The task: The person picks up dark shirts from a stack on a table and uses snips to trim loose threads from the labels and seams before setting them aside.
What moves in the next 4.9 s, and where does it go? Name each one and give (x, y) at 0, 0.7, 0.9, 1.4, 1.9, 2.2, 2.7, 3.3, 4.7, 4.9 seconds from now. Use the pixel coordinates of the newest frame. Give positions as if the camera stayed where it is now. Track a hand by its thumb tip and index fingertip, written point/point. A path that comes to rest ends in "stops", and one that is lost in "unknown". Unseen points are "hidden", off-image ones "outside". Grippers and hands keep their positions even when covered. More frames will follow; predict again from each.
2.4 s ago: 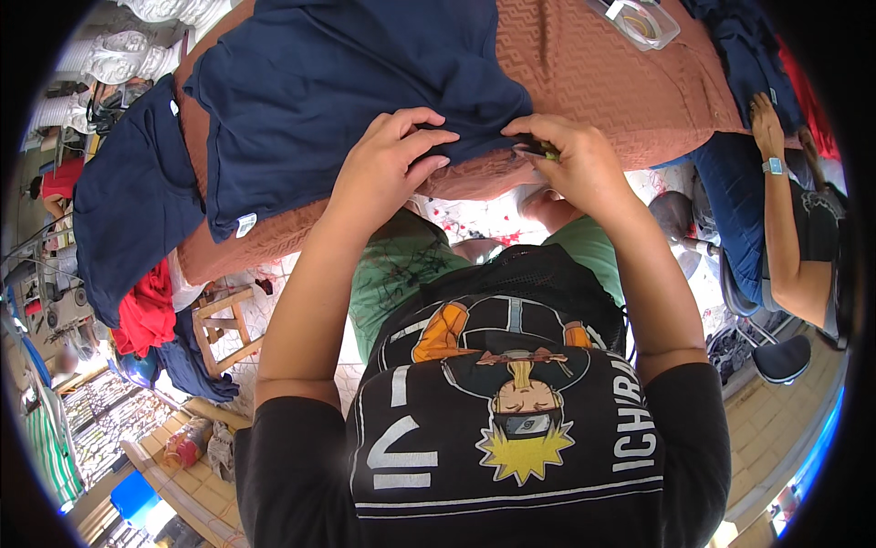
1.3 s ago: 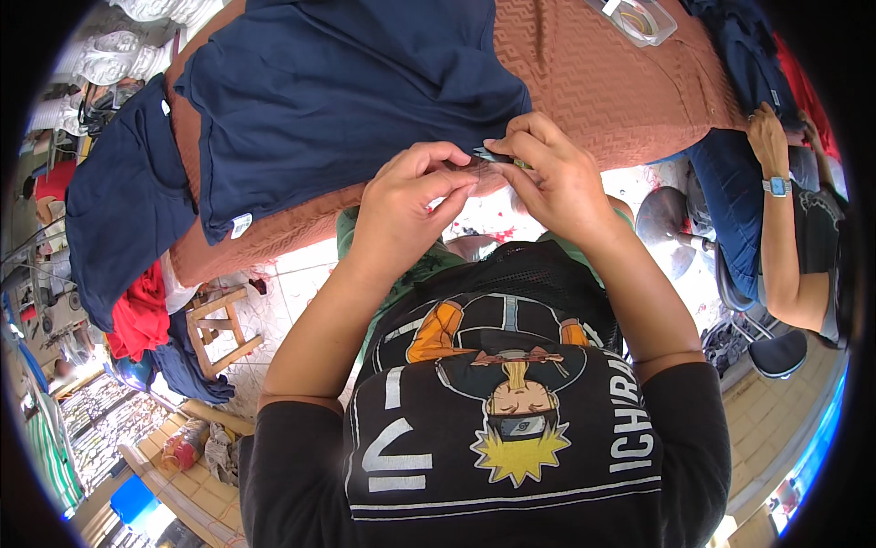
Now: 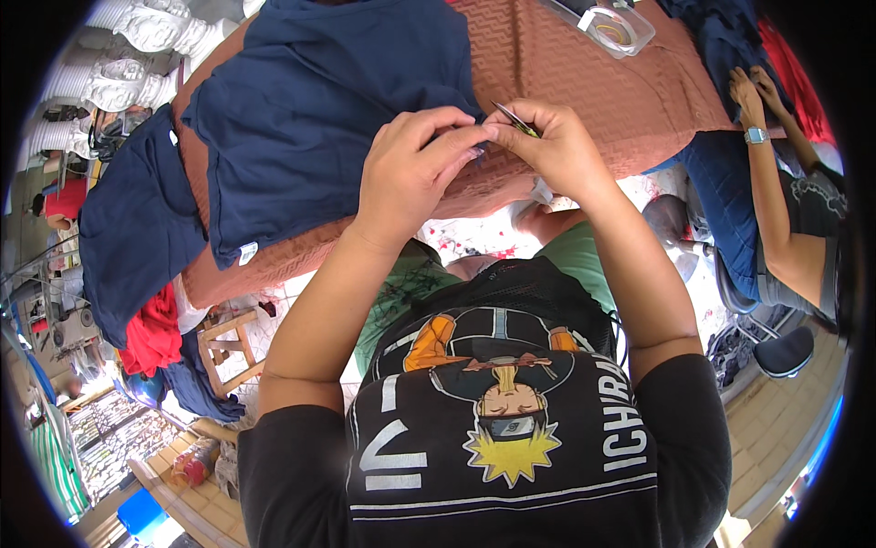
navy T-shirt with logo patch: (335, 110) (332, 119) (334, 119) (335, 120) (339, 107) (334, 105) (312, 105) (319, 110) stops
yellow-green thread snips: (519, 122) (545, 147) (530, 154) (526, 157) (696, 129) (577, 130) (527, 126) (561, 132) (523, 152) (543, 180)
left hand: (468, 151)/(477, 125) (470, 141)/(469, 143) (470, 141)/(469, 140) (483, 157)/(485, 157) (480, 175)/(500, 163) (470, 148)/(478, 131) (434, 137)/(441, 120) (454, 142)/(463, 117) (455, 163)/(455, 138) (436, 161)/(437, 153)
right hand: (485, 132)/(486, 129) (527, 157)/(528, 139) (517, 164)/(521, 147) (518, 163)/(521, 147) (671, 135)/(673, 113) (557, 135)/(544, 118) (483, 139)/(483, 127) (511, 131)/(519, 120) (492, 155)/(495, 143) (498, 188)/(508, 176)

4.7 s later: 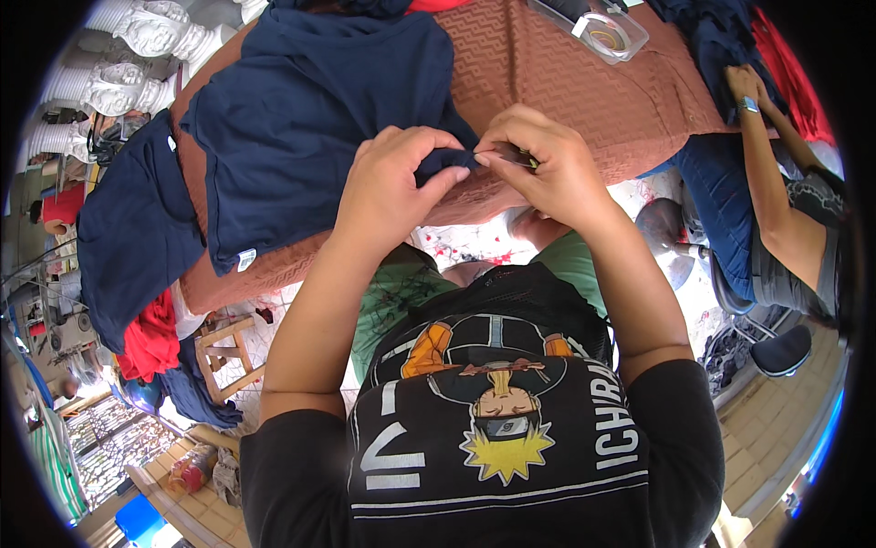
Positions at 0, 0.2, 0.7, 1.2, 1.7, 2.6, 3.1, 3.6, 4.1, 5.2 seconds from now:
navy T-shirt with logo patch: (318, 121) (316, 119) (314, 119) (311, 120) (312, 121) (310, 119) (313, 123) (317, 116) (313, 105) (375, 82)
yellow-green thread snips: (517, 159) (537, 186) (520, 170) (538, 183) (487, 155) (494, 162) (526, 128) (517, 144) (531, 146) (620, 88)
left hand: (450, 170)/(450, 145) (431, 168)/(432, 161) (431, 179)/(433, 179) (426, 160)/(413, 161) (425, 163)/(405, 165) (421, 152)/(406, 141) (441, 163)/(444, 152) (441, 149)/(446, 151) (328, 216)/(379, 246) (502, 155)/(500, 108)
right hand: (487, 162)/(490, 149) (493, 194)/(502, 183) (470, 171)/(472, 157) (485, 203)/(483, 188) (477, 173)/(471, 140) (455, 157)/(457, 129) (483, 132)/(475, 137) (491, 147)/(497, 124) (508, 160)/(515, 136) (584, 83)/(583, 106)

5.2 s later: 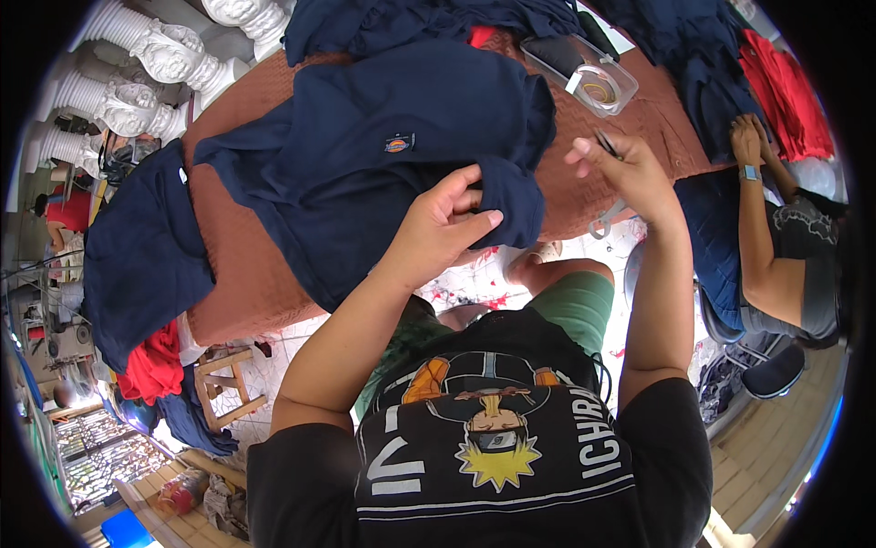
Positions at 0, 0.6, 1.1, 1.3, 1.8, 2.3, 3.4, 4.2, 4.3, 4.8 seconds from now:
navy T-shirt with logo patch: (383, 144) (401, 123) (418, 177) (412, 176) (419, 165) (435, 170) (437, 170) (397, 174) (397, 171) (423, 158)
yellow-green thread snips: (608, 147) (692, 156) (641, 194) (592, 199) (589, 205) (578, 209) (584, 216) (534, 206) (539, 197) (668, 134)
left hand: (498, 217)/(497, 170) (406, 220)/(356, 170) (361, 260)/(334, 237) (350, 280)/(318, 262) (543, 239)/(544, 222) (540, 220)/(538, 205) (541, 202)/(538, 199) (332, 271)/(319, 248) (333, 253)/(319, 234) (380, 221)/(372, 199)
right hand: (574, 145)/(573, 164) (674, 124)/(666, 139) (602, 199)/(604, 176) (575, 205)/(569, 189) (573, 207)/(566, 198) (560, 210)/(559, 201) (562, 219)/(565, 209) (520, 216)/(520, 193) (532, 202)/(530, 181) (635, 150)/(627, 128)

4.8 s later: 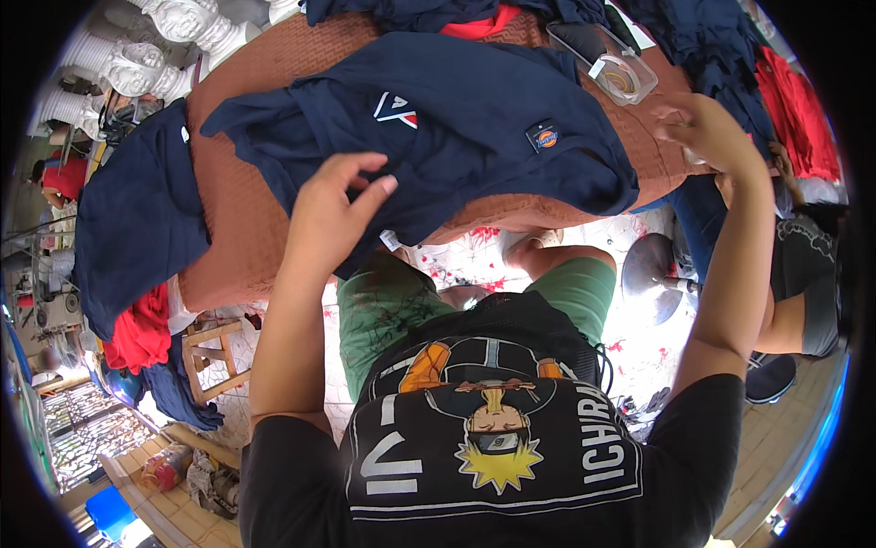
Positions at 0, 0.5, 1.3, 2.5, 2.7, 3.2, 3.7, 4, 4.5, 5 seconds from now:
navy T-shirt with logo patch: (438, 123) (422, 102) (412, 129) (410, 131) (410, 130) (410, 133) (413, 136) stops
yellow-green thread snips: (680, 123) (569, 143) (503, 162) (490, 194) (484, 189) (482, 192) (511, 183) (493, 189) stops
left hand: (390, 184)/(382, 162) (503, 133)/(491, 127) (448, 207)/(448, 182) (445, 182)/(440, 184) (445, 180)/(439, 183) (447, 186)/(442, 183) (436, 211)/(437, 185) (449, 200)/(447, 187) (440, 181)/(439, 177) (443, 202)/(451, 180)
right hand: (647, 135)/(640, 114) (552, 146)/(547, 136) (474, 167)/(481, 156) (476, 202)/(478, 187) (470, 198)/(472, 184) (469, 200)/(472, 187) (496, 193)/(496, 173) (479, 193)/(480, 183) stops

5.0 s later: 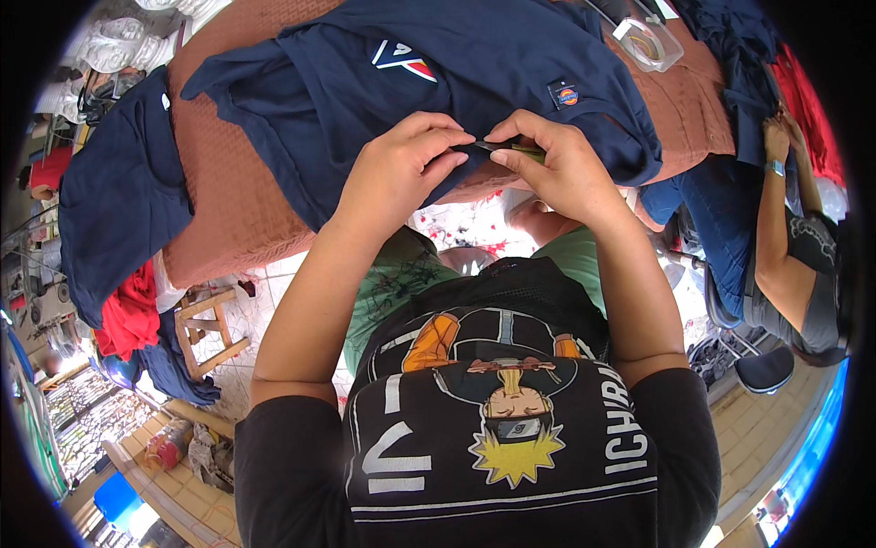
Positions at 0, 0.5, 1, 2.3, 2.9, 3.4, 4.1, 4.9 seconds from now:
yellow-green thread snips: (511, 149) (505, 148) (524, 137) (507, 161) (509, 161) (512, 159) (512, 128) (533, 124)
left hand: (456, 158)/(466, 134) (457, 141)/(458, 132) (466, 220)/(457, 192) (466, 149)/(461, 146) (478, 169)/(472, 169) (462, 202)/(472, 167) (458, 143)/(462, 134) (123, 260)/(297, 244)
right hand: (497, 157)/(498, 139) (496, 155)/(495, 138) (512, 145)/(511, 124) (498, 168)/(495, 153) (502, 158)/(495, 142) (501, 173)/(493, 148) (483, 133)/(493, 120) (509, 139)/(516, 105)

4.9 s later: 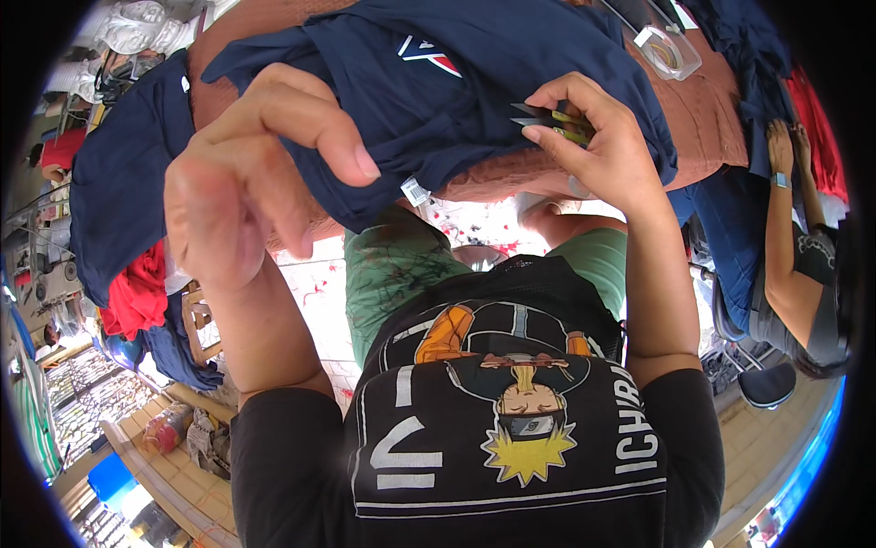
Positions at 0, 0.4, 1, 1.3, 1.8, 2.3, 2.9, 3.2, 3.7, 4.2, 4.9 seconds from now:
navy T-shirt with logo patch: (452, 89) (447, 84) (458, 85) (458, 85) (444, 85) (442, 85) (442, 91) (444, 89) (451, 78) (453, 70) (453, 71)
yellow-green thread snips: (554, 123) (532, 159) (571, 217) (571, 215) (677, 162) (559, 163) (474, 210) (473, 211) (722, 139) (560, 110) (558, 117)
left hand: (143, 222)/(322, 223) (445, 170)/(441, 143) (525, 237)/(509, 203) (553, 230)/(545, 212) (401, 170)/(389, 178) (426, 135)/(413, 119) (419, 94)/(402, 89) (423, 92)/(405, 85) (429, 211)/(435, 185) (465, 119)/(453, 95) (432, 138)/(429, 125)
right hand: (530, 136)/(538, 104) (509, 170)/(508, 145) (581, 231)/(586, 210) (576, 229)/(584, 211) (678, 175)/(678, 146) (538, 184)/(524, 163) (454, 222)/(457, 204) (449, 227)/(455, 215) (695, 154)/(692, 129) (546, 111)/(550, 95) (534, 122)/(532, 105)

